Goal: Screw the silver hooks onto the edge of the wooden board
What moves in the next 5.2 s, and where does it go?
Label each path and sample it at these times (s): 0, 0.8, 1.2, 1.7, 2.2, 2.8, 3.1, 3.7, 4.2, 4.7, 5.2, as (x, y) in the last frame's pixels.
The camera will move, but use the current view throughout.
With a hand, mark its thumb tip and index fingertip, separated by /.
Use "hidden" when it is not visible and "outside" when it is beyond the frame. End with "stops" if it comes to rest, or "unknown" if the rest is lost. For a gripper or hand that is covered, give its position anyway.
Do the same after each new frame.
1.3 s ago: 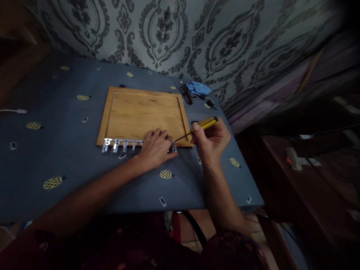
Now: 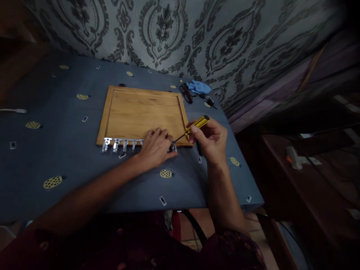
right hand: (186, 128)/(188, 127) (185, 132)/(189, 130) (183, 131)/(188, 130) (194, 123)/(196, 128) (188, 126)/(192, 126) (186, 131)/(192, 127) (184, 131)/(189, 129) (194, 122)/(200, 129) (187, 126)/(196, 130) (187, 131)/(186, 124) (185, 134)/(190, 130)

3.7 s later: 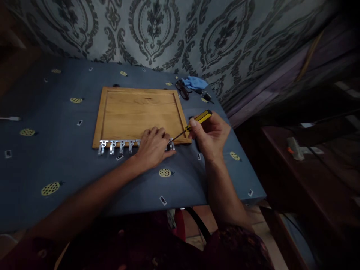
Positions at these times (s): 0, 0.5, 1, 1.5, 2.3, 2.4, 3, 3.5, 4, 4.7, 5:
right hand: (188, 120)/(195, 126) (181, 124)/(192, 128) (182, 129)/(181, 122) (180, 132)/(185, 127) (188, 123)/(193, 127) (187, 123)/(192, 128) (185, 125)/(185, 122) (182, 129)/(185, 123) (180, 126)/(189, 126) (182, 124)/(188, 124) (182, 127)/(185, 125)

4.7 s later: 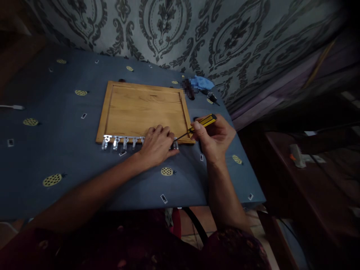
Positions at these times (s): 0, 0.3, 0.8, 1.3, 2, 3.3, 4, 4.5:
right hand: (190, 123)/(195, 124) (189, 126)/(192, 125) (192, 126)/(190, 121) (187, 127)/(191, 125) (200, 120)/(203, 127) (185, 127)/(195, 129) (196, 120)/(202, 128) (190, 122)/(197, 129)

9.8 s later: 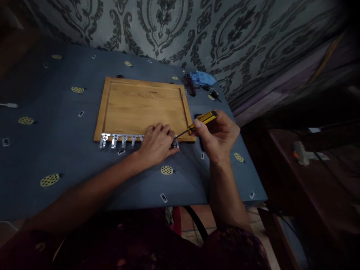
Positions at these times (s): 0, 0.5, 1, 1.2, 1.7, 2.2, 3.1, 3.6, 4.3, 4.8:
yellow and black screwdriver: (197, 124) (198, 125) (198, 125) (196, 127) (195, 126) (196, 126) (189, 127) (191, 127) stops
left hand: (177, 148)/(170, 137) (176, 148)/(170, 137) (177, 148)/(171, 137) (176, 148)/(170, 137) (177, 148)/(170, 137) (176, 140)/(171, 132) (201, 116)/(204, 118) (200, 115)/(203, 119) (198, 116)/(201, 116) (196, 116)/(203, 116)
right hand: (189, 121)/(198, 125) (189, 123)/(195, 123) (191, 128)/(193, 124) (185, 130)/(191, 126) (181, 128)/(193, 127) (183, 125)/(195, 129) (179, 141)/(181, 129) (167, 149)/(166, 130) (170, 150)/(171, 137) (171, 150)/(171, 138)

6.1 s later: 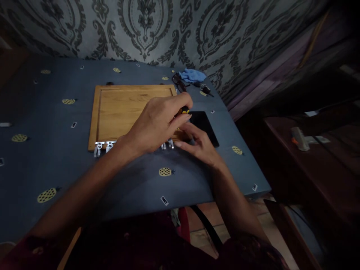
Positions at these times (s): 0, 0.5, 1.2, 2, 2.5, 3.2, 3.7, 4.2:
yellow and black screwdriver: (181, 119) (187, 121) (191, 124) (194, 125) (192, 125) (189, 126) (186, 125) (183, 122)
left hand: (187, 114)/(192, 114) (185, 125)/(182, 113) (166, 151)/(173, 130) (166, 151)/(172, 133) (166, 151)/(172, 132) (165, 150)/(170, 132) (168, 140)/(171, 127) (189, 121)/(191, 122)
right hand: (173, 144)/(171, 129) (179, 127)/(184, 122) (188, 127)/(192, 122) (191, 127)/(198, 121) (188, 128)/(192, 123) (178, 124)/(188, 129) (176, 123)/(187, 130) (170, 132)/(178, 132)

